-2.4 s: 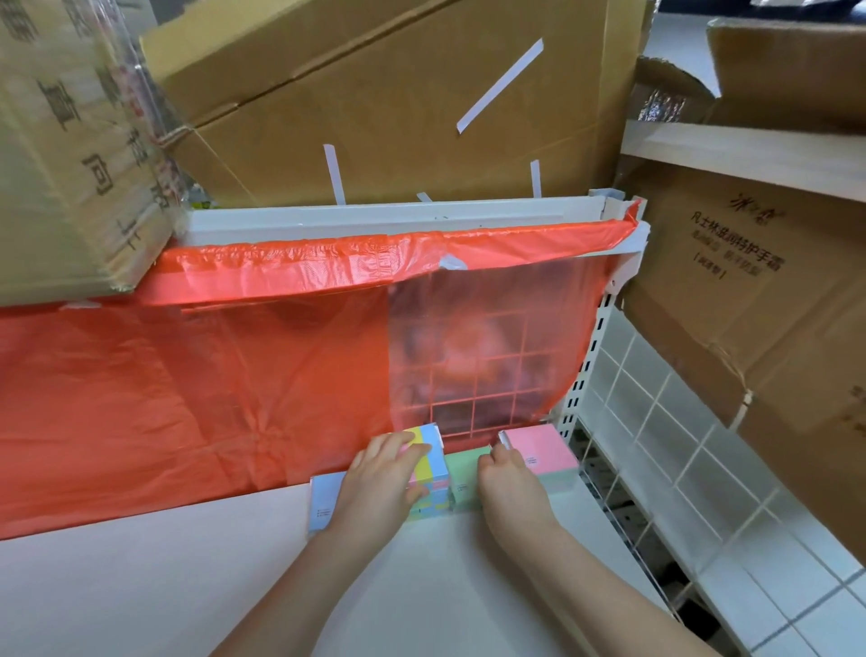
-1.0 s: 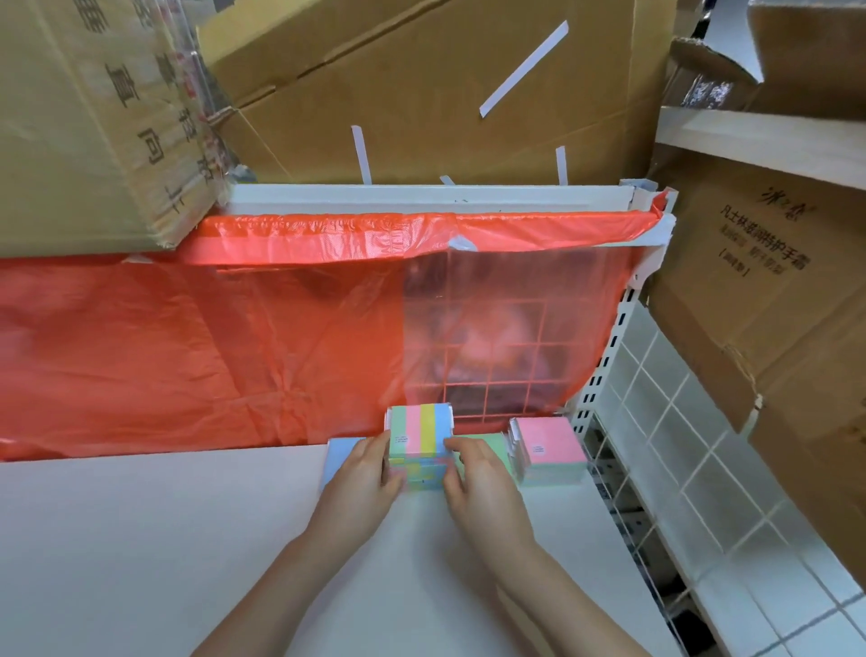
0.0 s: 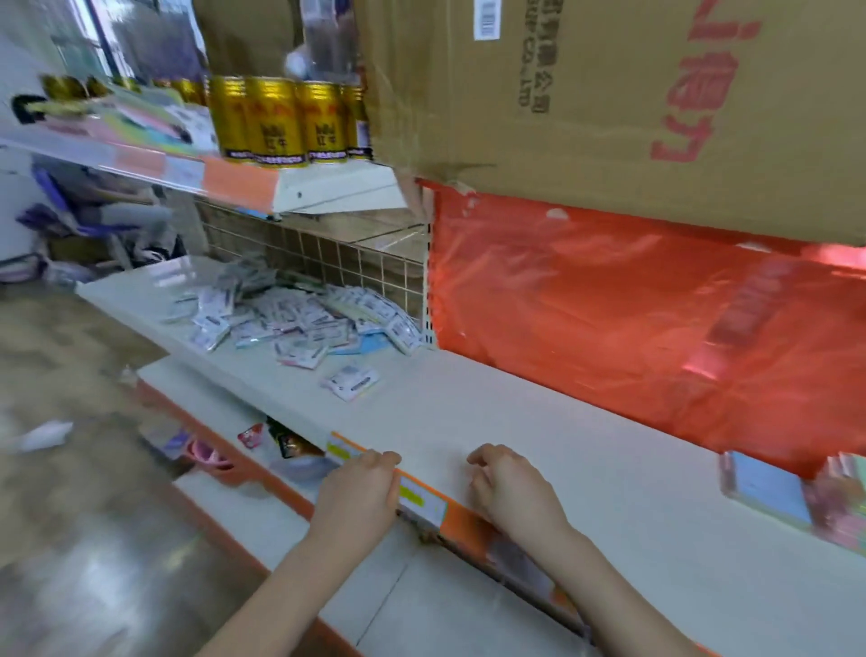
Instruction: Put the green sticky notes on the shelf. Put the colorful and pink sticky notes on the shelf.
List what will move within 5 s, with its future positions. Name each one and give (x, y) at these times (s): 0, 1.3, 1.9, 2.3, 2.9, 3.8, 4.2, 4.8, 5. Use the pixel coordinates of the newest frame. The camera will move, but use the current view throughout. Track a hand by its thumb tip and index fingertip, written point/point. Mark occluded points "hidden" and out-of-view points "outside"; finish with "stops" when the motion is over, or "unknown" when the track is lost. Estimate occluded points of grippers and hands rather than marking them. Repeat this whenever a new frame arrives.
rainbow striped sticky note pad: hidden hidden hidden (310, 345) (431, 424) (454, 446) (520, 437) (723, 531) (810, 561)
pink sticky note pad: hidden hidden hidden (311, 316) (470, 434) (485, 454) (556, 462) (818, 607) outside
left hand: (389, 485)/(390, 480) (302, 359)/(300, 345) (291, 394)/(288, 368) (280, 335)/(291, 337) (415, 396)/(432, 383) (443, 458)/(471, 428) (513, 452)/(540, 422) (724, 561)/(719, 525) (838, 603)/(830, 536)
right hand: (481, 465)/(469, 449) (297, 359)/(311, 332) (314, 354)/(317, 331) (333, 335)/(335, 337) (485, 453)/(507, 454) (476, 478)/(508, 439) (536, 480)/(585, 452) (782, 624)/(851, 586) outside

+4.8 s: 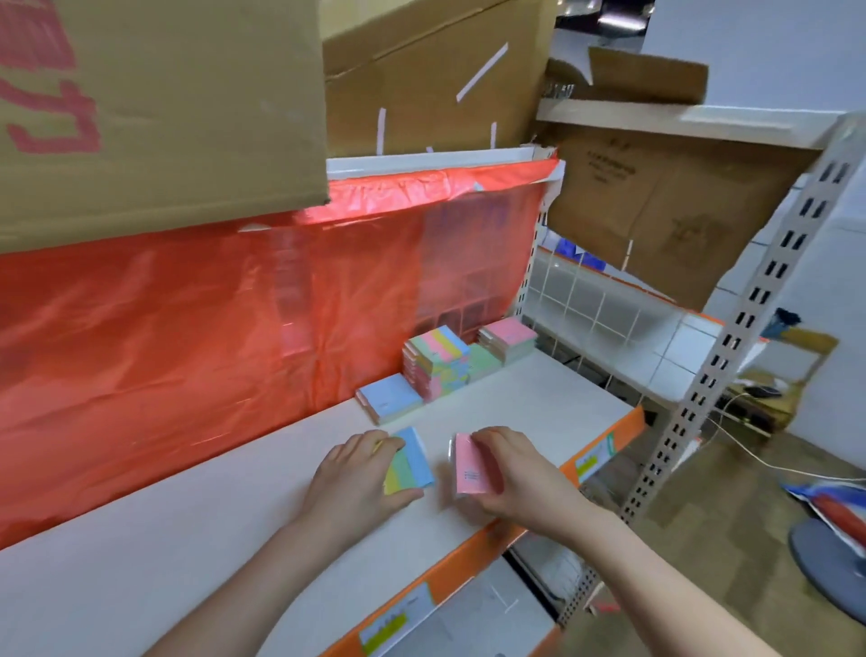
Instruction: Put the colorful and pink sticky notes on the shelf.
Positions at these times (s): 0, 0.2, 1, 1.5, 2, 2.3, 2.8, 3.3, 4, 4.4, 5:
rainbow striped sticky note pad: (405, 463) (449, 434) (450, 333) (450, 342) (443, 334) (448, 336) (448, 336) (448, 336) (448, 336) (448, 336) hidden
pink sticky note pad: (472, 463) (512, 436) (512, 356) (508, 338) (514, 326) (503, 330) (509, 325) (512, 325) (523, 319) (523, 319) hidden
left hand: (422, 491)/(399, 460) (477, 452)/(445, 406) (471, 340)/(448, 312) (467, 345)/(446, 319) (510, 332)/(499, 331) (501, 343)/(499, 334) (510, 344)/(492, 335) (511, 343)/(497, 333) (506, 371)/(504, 370) (424, 452)/(425, 451) outside
right hand: (467, 490)/(470, 427) (514, 458)/(505, 400) (511, 371)/(500, 334) (506, 351)/(498, 318) (518, 334)/(511, 310) (515, 336)/(499, 319) (522, 331)/(516, 313) (535, 331)/(523, 319) (530, 353)/(510, 348) (467, 401)/(435, 410) outside

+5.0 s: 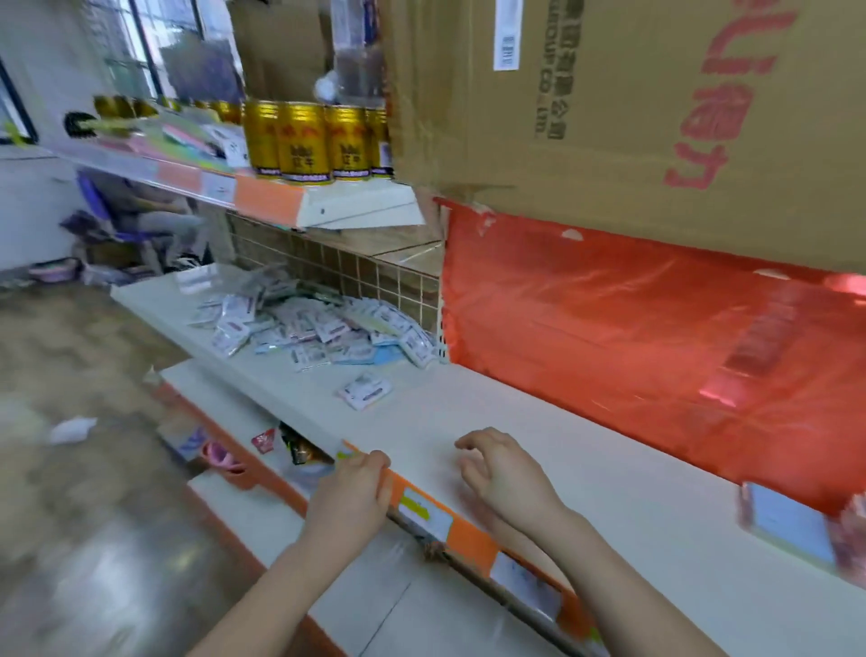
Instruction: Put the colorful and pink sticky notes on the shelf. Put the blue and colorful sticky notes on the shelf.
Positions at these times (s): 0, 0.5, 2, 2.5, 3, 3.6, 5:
blue sticky note pad: (307, 354) (307, 354) (297, 360) (294, 352) (321, 389) (331, 385) outside
rainbow striped sticky note pad: (363, 390) (363, 390) (334, 380) (362, 366) (359, 415) (356, 405) outside
left hand: (387, 472)/(388, 457) (312, 416)/(314, 403) (294, 372)/(310, 352) (292, 335)/(299, 331) (331, 361)/(328, 370) (323, 397)/(350, 368) outside/(780, 626)
right hand: (464, 455)/(456, 439) (358, 410)/(357, 397) (323, 386)/(341, 392) (376, 363)/(369, 358) (359, 381)/(361, 386) (334, 407)/(366, 378) outside

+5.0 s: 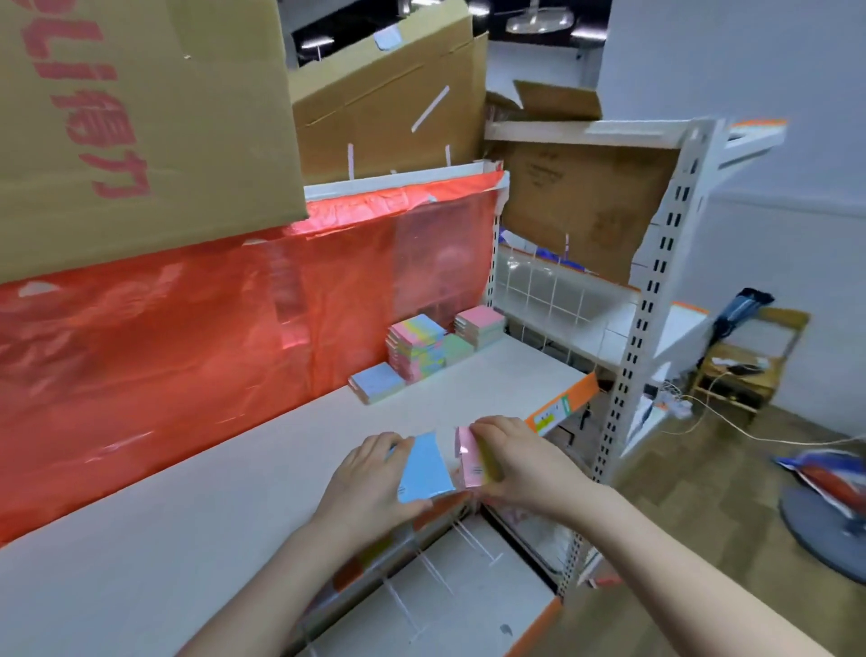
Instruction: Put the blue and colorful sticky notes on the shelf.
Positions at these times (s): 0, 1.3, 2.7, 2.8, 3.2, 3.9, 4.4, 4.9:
blue sticky note pad: (424, 469) (376, 368) (388, 368) (392, 357) (376, 364) (376, 364) (389, 366) (376, 377)
rainbow striped sticky note pad: (474, 456) (431, 326) (420, 325) stops
left hand: (433, 500)/(418, 429) (388, 375)/(368, 350) (403, 372)/(378, 345) (415, 352)/(387, 336) (420, 357)/(399, 327) (419, 344)/(402, 333) (383, 351)/(381, 343) (367, 407)/(366, 399)
right hand: (467, 485)/(467, 421) (432, 341)/(417, 305) (424, 311)/(419, 301) (438, 309)/(435, 316) (431, 324)/(419, 318) (437, 315)/(428, 323) (468, 323)/(458, 322) (456, 377)/(447, 380)

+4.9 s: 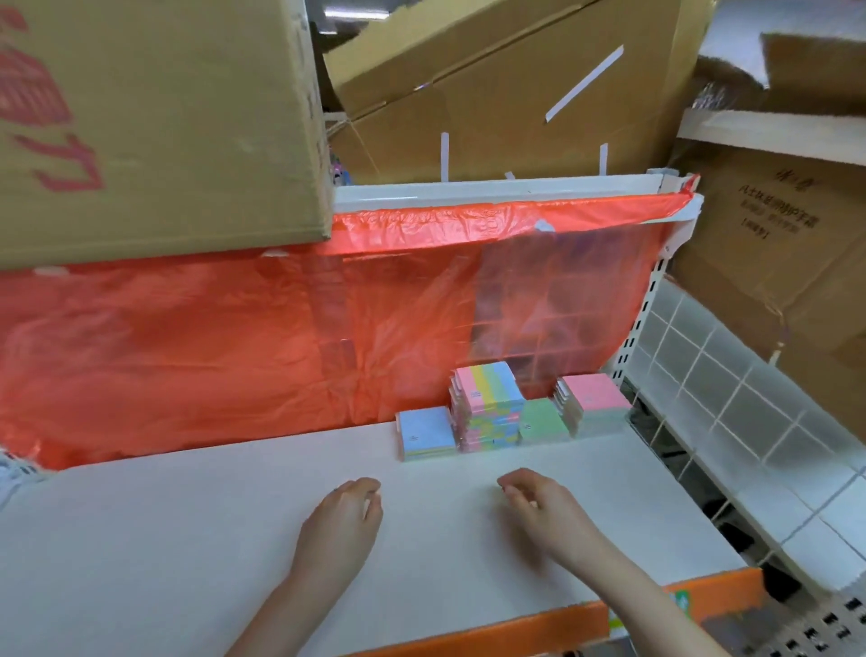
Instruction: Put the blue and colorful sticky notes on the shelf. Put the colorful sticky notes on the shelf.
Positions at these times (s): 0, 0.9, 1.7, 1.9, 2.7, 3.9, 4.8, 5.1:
left hand: (370, 487)/(380, 470) outside outside outside outside outside outside outside
right hand: (507, 487)/(495, 482) outside outside outside outside outside outside outside

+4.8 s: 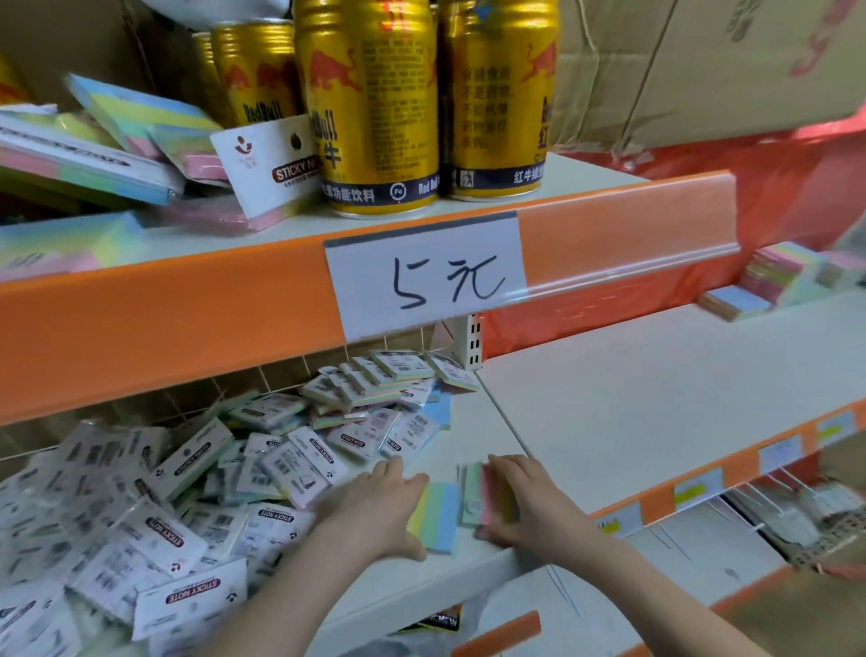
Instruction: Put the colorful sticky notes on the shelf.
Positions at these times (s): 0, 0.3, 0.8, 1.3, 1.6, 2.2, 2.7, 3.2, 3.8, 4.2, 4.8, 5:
rainbow striped sticky note pad: (433, 515) (434, 510) (502, 456) (798, 420) outside outside outside (795, 270) (770, 268) (814, 234) (803, 247) (797, 248)
green-edged striped sticky note pad: (487, 494) (488, 490) (574, 444) outside outside outside outside (851, 240) (812, 247) (836, 242) hidden hidden
left hand: (421, 548)/(422, 478) (439, 541)/(419, 476) (507, 524)/(476, 440) (836, 454)/(747, 394) outside outside outside/(858, 298) (810, 294)/(780, 258) (791, 295)/(756, 262) (832, 244)/(799, 218) (820, 261)/(796, 226) (803, 270)/(775, 245)
right hand: (472, 525)/(486, 445) (471, 513)/(491, 440) (561, 462)/(583, 414) outside outside outside outside (842, 262)/(823, 228) (807, 266)/(777, 239) (831, 237)/(815, 230) (821, 257)/(808, 246) (823, 260)/(808, 251)

